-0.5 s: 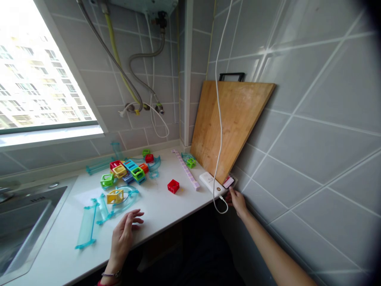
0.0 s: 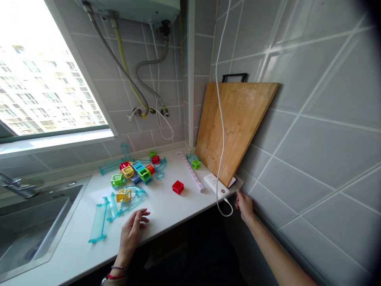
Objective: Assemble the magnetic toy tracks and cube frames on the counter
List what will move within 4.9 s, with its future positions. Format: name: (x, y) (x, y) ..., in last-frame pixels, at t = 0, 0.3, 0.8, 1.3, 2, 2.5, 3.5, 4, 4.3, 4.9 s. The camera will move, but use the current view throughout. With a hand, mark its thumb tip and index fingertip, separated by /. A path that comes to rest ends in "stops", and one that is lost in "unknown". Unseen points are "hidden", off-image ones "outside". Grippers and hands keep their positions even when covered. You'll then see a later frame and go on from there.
yellow cube frame: (124, 195) (124, 195) (124, 195) (131, 201) (143, 209) (149, 201) (134, 200) stops
curved translucent blue track: (135, 203) (135, 203) (135, 203) (135, 203) (140, 203) (135, 206) (149, 202) (140, 217) (141, 220) (139, 218)
curved translucent blue track: (136, 191) (136, 191) (136, 191) (136, 191) (136, 191) (141, 191) (151, 191) (154, 198) (151, 205) (157, 202)
left hand: (140, 214)/(146, 211) (146, 215)/(150, 214) (143, 209)/(144, 202) (137, 197)/(135, 196) (141, 204)/(144, 203) (135, 198)/(140, 196) (149, 197)/(150, 198) (140, 214)/(141, 219) (143, 214)/(145, 216) (136, 210)/(142, 211)
right hand: (239, 189)/(240, 201) (228, 228)/(231, 241) (195, 257)/(203, 270) (202, 244)/(208, 258) (161, 216)/(161, 203) (144, 207)/(149, 193) (162, 190)/(159, 185) (162, 200)/(155, 193) (155, 208)/(150, 204) (152, 208)/(156, 194)

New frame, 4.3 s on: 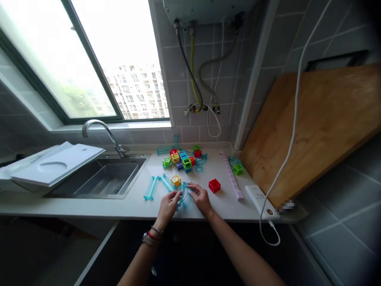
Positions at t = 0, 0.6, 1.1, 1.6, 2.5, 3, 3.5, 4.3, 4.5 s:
curved translucent blue track: (179, 199) (179, 197) (184, 182) (184, 193) (189, 209) (195, 202) stops
curved translucent blue track: (188, 191) (186, 187) (188, 179) (187, 193) (193, 203) (199, 187) (194, 195) stops
left hand: (181, 194)/(182, 197) (177, 188)/(180, 191) (183, 178)/(186, 181) (183, 188)/(185, 192) (189, 195)/(193, 194) (190, 203)/(189, 182) (189, 200)/(190, 181) (188, 197)/(193, 187) (186, 195)/(193, 188)
right hand: (191, 194)/(188, 189) (188, 193)/(194, 182) (192, 179)/(192, 175) (190, 186)/(190, 182) (202, 218)/(200, 216) (211, 198)/(209, 194) (207, 205)/(203, 204) (206, 204)/(203, 201) (205, 205)/(204, 197)

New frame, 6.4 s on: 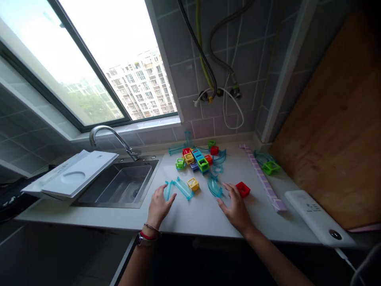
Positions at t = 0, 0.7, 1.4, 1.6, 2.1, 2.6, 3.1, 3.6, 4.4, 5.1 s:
curved translucent blue track: (213, 188) (214, 188) (214, 188) (214, 188) (214, 189) (220, 191) (225, 199) (227, 198) (169, 193) (168, 190)
curved translucent blue track: (215, 187) (216, 186) (216, 186) (216, 186) (216, 187) (222, 188) (226, 196) (229, 195) (170, 191) (170, 188)
straight translucent blue track: (168, 190) (173, 206) (177, 205) (176, 205) (179, 195) (186, 188) (185, 182) stops
straight translucent blue track: (184, 188) (185, 192) (183, 195) (182, 198) (186, 191) (191, 187) (190, 180) stops
left hand: (174, 192)/(168, 185) (175, 225)/(176, 214) (176, 220)/(176, 202) (188, 226)/(184, 202) (191, 206)/(193, 203) (198, 204)/(201, 189) (223, 190)/(226, 190) (226, 186)/(224, 190) (168, 182)/(173, 189) (163, 188)/(171, 177)
right hand: (221, 197)/(223, 183) (192, 212)/(190, 198) (192, 204)/(192, 204) (192, 214)/(189, 209) (216, 199)/(219, 181) (220, 199)/(224, 184) (225, 203)/(228, 191) (240, 209)/(241, 194) (264, 210)/(261, 201) (240, 198)/(241, 183)

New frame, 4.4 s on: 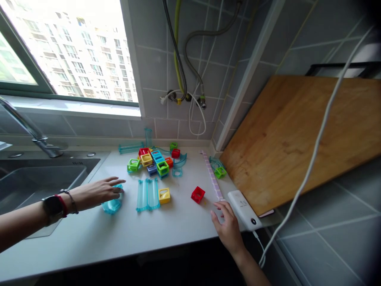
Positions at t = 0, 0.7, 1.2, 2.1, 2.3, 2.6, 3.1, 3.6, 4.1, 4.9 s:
yellow cube frame: (164, 195) (164, 195) (164, 195) (164, 195) (164, 195) (164, 195) (164, 195) (164, 195) (165, 192) (193, 162)
curved translucent blue track: (111, 207) (111, 204) (114, 197) (112, 183) stops
curved translucent blue track: (113, 204) (114, 201) (117, 195) (113, 181) stops
straight translucent blue track: (143, 195) (143, 195) (143, 195) (137, 194) (126, 186) (120, 185) (128, 193) (131, 186) (132, 192) (130, 197)
straight translucent blue track: (153, 194) (153, 194) (153, 194) (144, 191) (147, 191) (148, 188) (143, 185) (138, 182) (139, 187) (135, 193)
left hand: (111, 193)/(118, 201) (101, 203)/(119, 186) (121, 205)/(114, 197) (142, 191)/(137, 194) (136, 185)/(132, 184) (134, 177)/(131, 179) (140, 179)/(139, 180) (137, 176)/(137, 176) (140, 178)/(140, 177) (145, 180)/(142, 179)
right hand: (214, 213)/(212, 205) (196, 204)/(199, 190) (133, 227)/(127, 206) (156, 206)/(155, 209) (158, 207)/(155, 205) (160, 201)/(156, 200) (157, 194)/(155, 194) (147, 202)/(153, 185) (162, 199)/(158, 183) (189, 163)/(191, 155)

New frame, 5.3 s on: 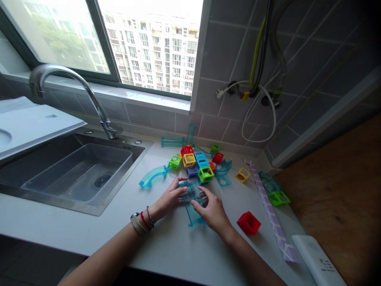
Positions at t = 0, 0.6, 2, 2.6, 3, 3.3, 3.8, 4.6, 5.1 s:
straight translucent blue track: (190, 203) (197, 204) (193, 203) (195, 204) (194, 202) (193, 201) (193, 202) (196, 209) (198, 211)
straight translucent blue track: (198, 202) (203, 202) (199, 204) (206, 203) (200, 203) (200, 202) (199, 203) (202, 210) (203, 210)
left hand: (189, 189)/(188, 181) (191, 193)/(194, 183) (191, 189)/(192, 179) (194, 195)/(193, 183) (195, 198)/(193, 184) (192, 200)/(193, 185) (192, 200)/(192, 185) (192, 197)/(196, 182) (193, 199)/(197, 183)
right hand: (192, 202)/(197, 188) (198, 197)/(204, 183) (195, 202)/(196, 186) (206, 193)/(200, 185) (194, 208)/(196, 184) (195, 209)/(196, 188) (193, 211)/(195, 188) (199, 198)/(198, 198) (200, 197)/(201, 200)

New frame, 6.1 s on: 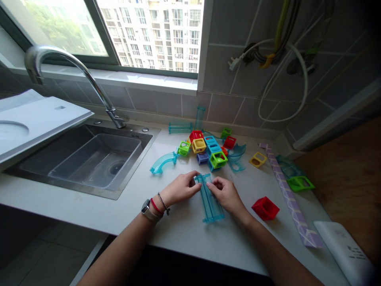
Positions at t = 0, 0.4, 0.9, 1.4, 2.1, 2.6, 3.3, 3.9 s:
straight translucent blue track: (207, 199) (204, 199) (203, 200) (203, 200) (200, 200) (188, 180) (185, 188) (185, 182)
straight translucent blue track: (214, 197) (214, 197) (208, 199) (207, 199) (205, 200) (210, 199) (217, 198) (213, 195)
left hand: (201, 185)/(202, 179) (201, 187)/(199, 178) (199, 187)/(199, 179) (198, 188)/(198, 175) (205, 185)/(212, 178) (202, 178)/(198, 166) (203, 182)/(198, 173) (197, 187)/(195, 172)
right hand: (207, 183)/(212, 189) (207, 182)/(212, 188) (201, 185)/(209, 189) (200, 186)/(208, 190) (206, 187)/(200, 182) (210, 180)/(207, 184) (216, 180)/(209, 180) (217, 184)/(208, 177)

